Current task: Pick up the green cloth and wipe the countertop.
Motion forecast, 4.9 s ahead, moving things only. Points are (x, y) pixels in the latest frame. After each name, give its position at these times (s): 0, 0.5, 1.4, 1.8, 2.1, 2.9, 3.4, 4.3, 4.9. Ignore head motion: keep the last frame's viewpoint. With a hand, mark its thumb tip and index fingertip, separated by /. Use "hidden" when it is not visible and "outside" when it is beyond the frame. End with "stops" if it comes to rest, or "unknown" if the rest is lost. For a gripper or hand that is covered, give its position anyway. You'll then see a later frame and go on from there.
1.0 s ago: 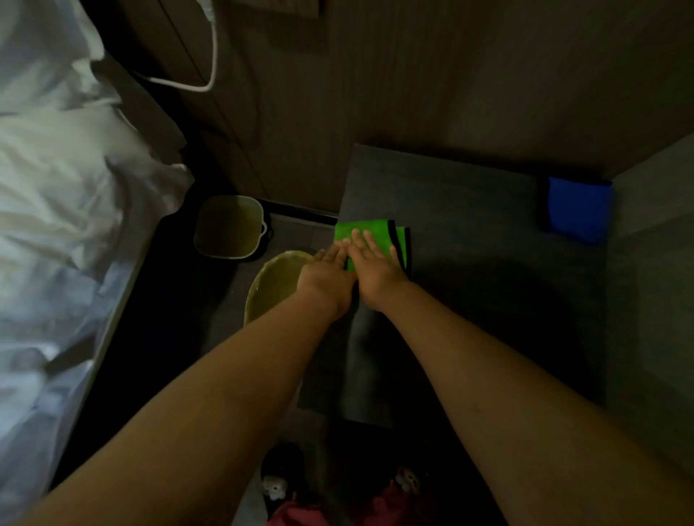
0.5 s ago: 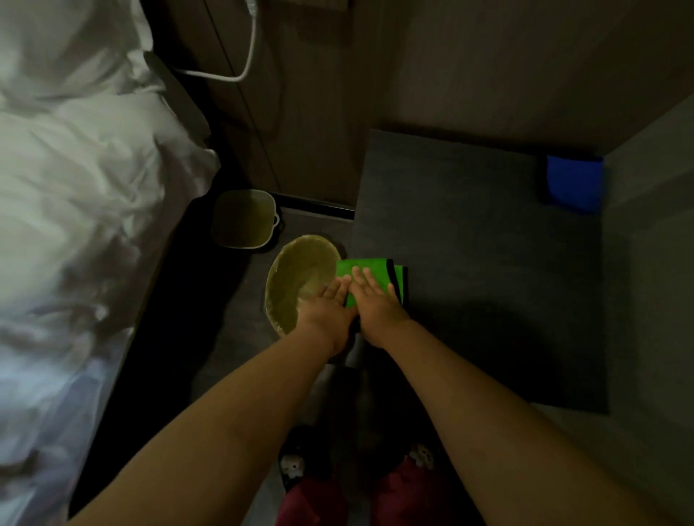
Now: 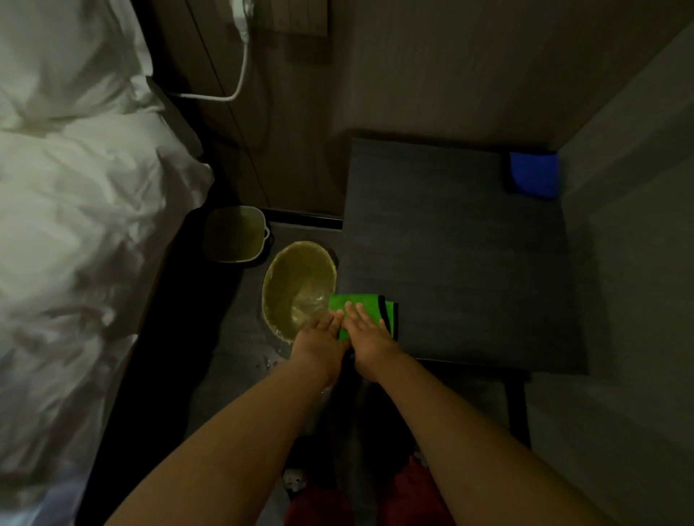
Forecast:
green cloth with black trim: (363, 317) (363, 315) (388, 239) (398, 207) (407, 193) (490, 243) (509, 248) (523, 224) (531, 228)
left hand: (345, 354)/(356, 324) (339, 357)/(360, 325) (382, 274)/(386, 250) (393, 240)/(396, 218) (399, 229)/(404, 203) (482, 275)/(491, 254) (505, 282)/(511, 261) (505, 209)/(500, 198) (528, 212)/(525, 188)
right hand: (359, 350)/(341, 304) (366, 347)/(342, 304) (393, 265)/(374, 228) (403, 232)/(385, 198) (412, 214)/(394, 183) (487, 262)/(475, 231) (510, 263)/(489, 235) (547, 205)/(541, 202) (546, 213)/(535, 212)

